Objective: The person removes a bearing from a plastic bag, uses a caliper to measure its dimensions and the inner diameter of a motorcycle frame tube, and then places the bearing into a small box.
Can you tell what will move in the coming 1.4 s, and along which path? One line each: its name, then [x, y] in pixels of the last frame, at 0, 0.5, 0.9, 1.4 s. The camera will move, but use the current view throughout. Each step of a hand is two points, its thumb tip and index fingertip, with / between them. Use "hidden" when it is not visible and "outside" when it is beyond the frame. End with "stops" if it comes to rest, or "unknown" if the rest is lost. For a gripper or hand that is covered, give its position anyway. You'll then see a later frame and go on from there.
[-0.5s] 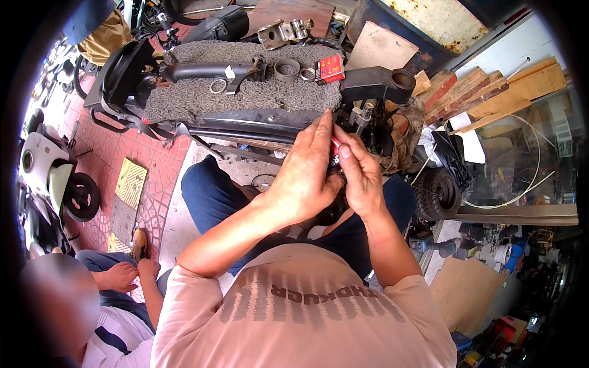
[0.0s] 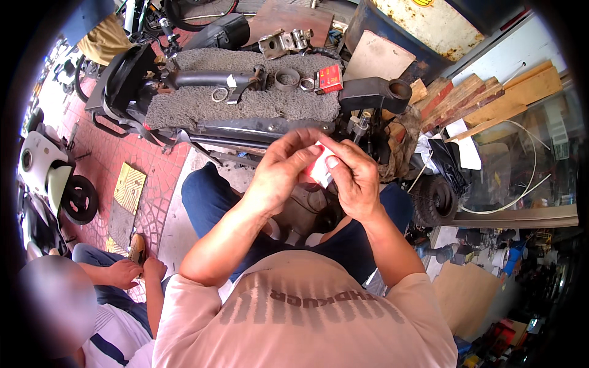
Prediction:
small red bearing box: [318, 167] [290, 159] [285, 150] hidden
small red bearing box: [329, 78] [329, 78] [313, 98] [305, 148]
left hand: [314, 150]/[321, 133] [286, 139]/[293, 137] [270, 123]/[288, 131] [284, 126]/[303, 125]
right hand: [329, 159]/[322, 140] [324, 90]/[323, 55] [317, 112]/[301, 86] [306, 168]/[305, 137]

